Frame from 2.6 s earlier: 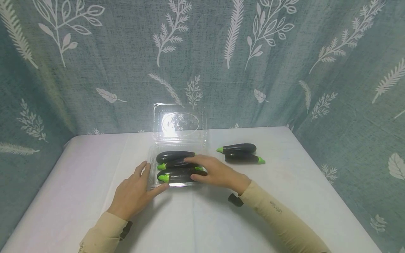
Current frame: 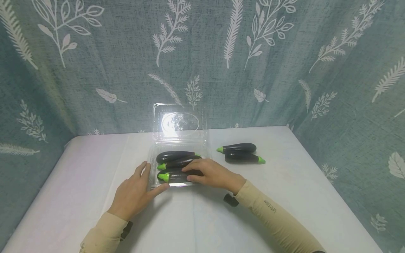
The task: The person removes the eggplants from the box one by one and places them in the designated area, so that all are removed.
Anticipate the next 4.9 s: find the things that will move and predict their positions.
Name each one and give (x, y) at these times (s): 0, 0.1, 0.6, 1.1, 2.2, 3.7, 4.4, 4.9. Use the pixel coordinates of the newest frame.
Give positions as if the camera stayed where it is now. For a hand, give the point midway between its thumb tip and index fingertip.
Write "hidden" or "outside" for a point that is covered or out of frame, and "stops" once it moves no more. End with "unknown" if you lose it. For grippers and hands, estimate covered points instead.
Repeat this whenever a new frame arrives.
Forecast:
dark purple eggplant with green stem: (182, 177) (182, 176) (182, 173) (183, 170) (190, 164) (222, 160) (235, 162) (240, 164)
right hand: (180, 175) (180, 174) (181, 172) (182, 169) (189, 162) (220, 160) (231, 163) (237, 165)

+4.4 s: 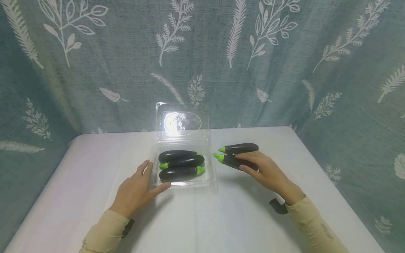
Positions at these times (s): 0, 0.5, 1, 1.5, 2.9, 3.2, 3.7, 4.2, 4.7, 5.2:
dark purple eggplant with green stem: (237, 162) (242, 164) (243, 167) (243, 168) (239, 174) (239, 174) (241, 171) (244, 169) stops
left hand: (155, 171) (154, 172) (153, 172) (153, 174) (151, 179) (151, 177) stops
right hand: (233, 163) (239, 165) (241, 167) (241, 168) (239, 173) (240, 172) (242, 169) (239, 166) (231, 164) (215, 163)

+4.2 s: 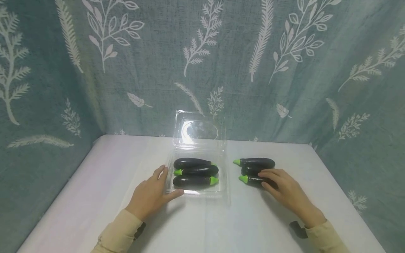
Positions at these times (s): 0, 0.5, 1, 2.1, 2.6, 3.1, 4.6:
right hand: (255, 178) (247, 175) (231, 173) (195, 176) (188, 178) (187, 181) (192, 176)

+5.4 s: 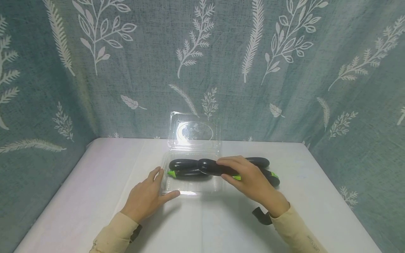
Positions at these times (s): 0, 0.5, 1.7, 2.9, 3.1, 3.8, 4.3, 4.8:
dark purple eggplant with green stem: (221, 168) (242, 169) (259, 188) stops
right hand: (215, 169) (236, 170) (252, 189) (256, 183) (256, 181) (238, 178) (222, 175) (211, 170)

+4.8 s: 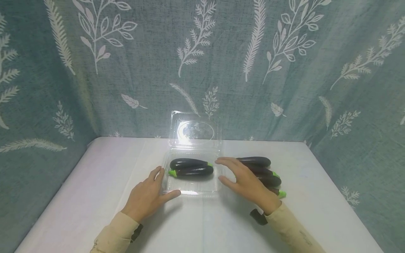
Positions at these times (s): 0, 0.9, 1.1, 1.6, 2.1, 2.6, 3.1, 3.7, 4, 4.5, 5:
dark purple eggplant with green stem: (192, 171) (192, 171) (192, 171) (192, 171) (192, 174) (191, 173) (191, 172) (201, 163) (211, 164) (236, 167) (250, 179)
right hand: (212, 170) (193, 170) (191, 170) (190, 171) (191, 173) (190, 173) (191, 171) (205, 164) (215, 166) (238, 170) (251, 180)

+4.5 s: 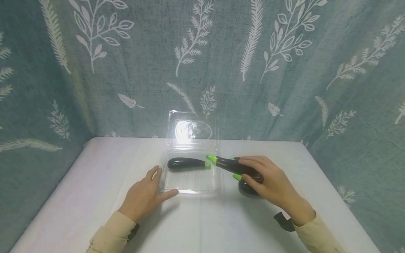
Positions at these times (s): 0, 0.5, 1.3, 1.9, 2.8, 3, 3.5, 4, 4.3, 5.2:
dark purple eggplant with green stem: (234, 167) (247, 179) (256, 195) (255, 202) (252, 200) stops
right hand: (235, 169) (248, 179) (257, 195) (256, 201) (257, 187) (254, 180) (235, 164) (218, 153) (206, 149) (186, 157)

